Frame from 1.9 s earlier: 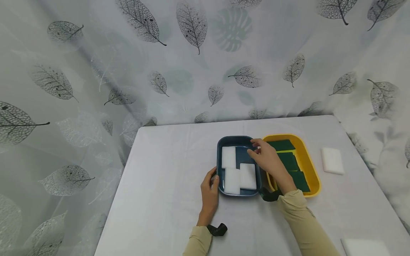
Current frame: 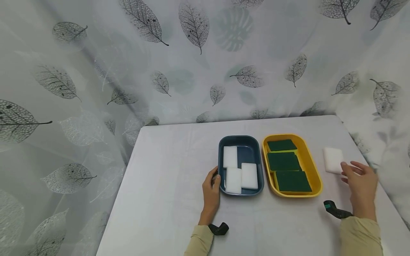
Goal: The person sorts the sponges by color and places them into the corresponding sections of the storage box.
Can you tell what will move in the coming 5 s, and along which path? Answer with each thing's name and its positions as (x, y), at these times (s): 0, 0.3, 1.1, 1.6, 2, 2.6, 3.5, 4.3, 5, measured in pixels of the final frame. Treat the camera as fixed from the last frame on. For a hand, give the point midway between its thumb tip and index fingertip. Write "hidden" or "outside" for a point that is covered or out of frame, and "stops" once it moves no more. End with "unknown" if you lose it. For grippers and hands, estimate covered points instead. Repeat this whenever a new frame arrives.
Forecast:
white rectangular sponge: (334, 160) (335, 160) (337, 159) (339, 157) (336, 151) (306, 143) (253, 146) (236, 152) (231, 153)
right hand: (350, 162) (348, 168) (347, 171) (347, 169) (344, 162) (317, 154) (264, 152) (245, 155) (239, 155)

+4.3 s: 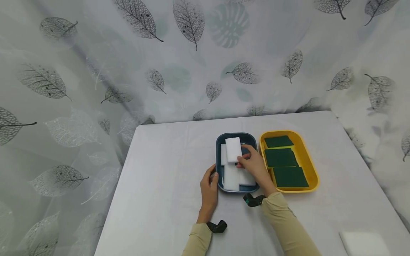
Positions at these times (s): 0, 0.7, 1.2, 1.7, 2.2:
right hand: (242, 152) (237, 152) (236, 152) (241, 153) (251, 157)

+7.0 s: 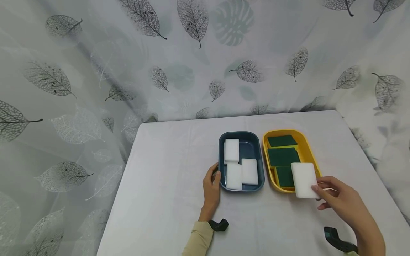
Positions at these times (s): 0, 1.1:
white rectangular sponge: (305, 180) (248, 168)
right hand: (315, 183) (255, 167)

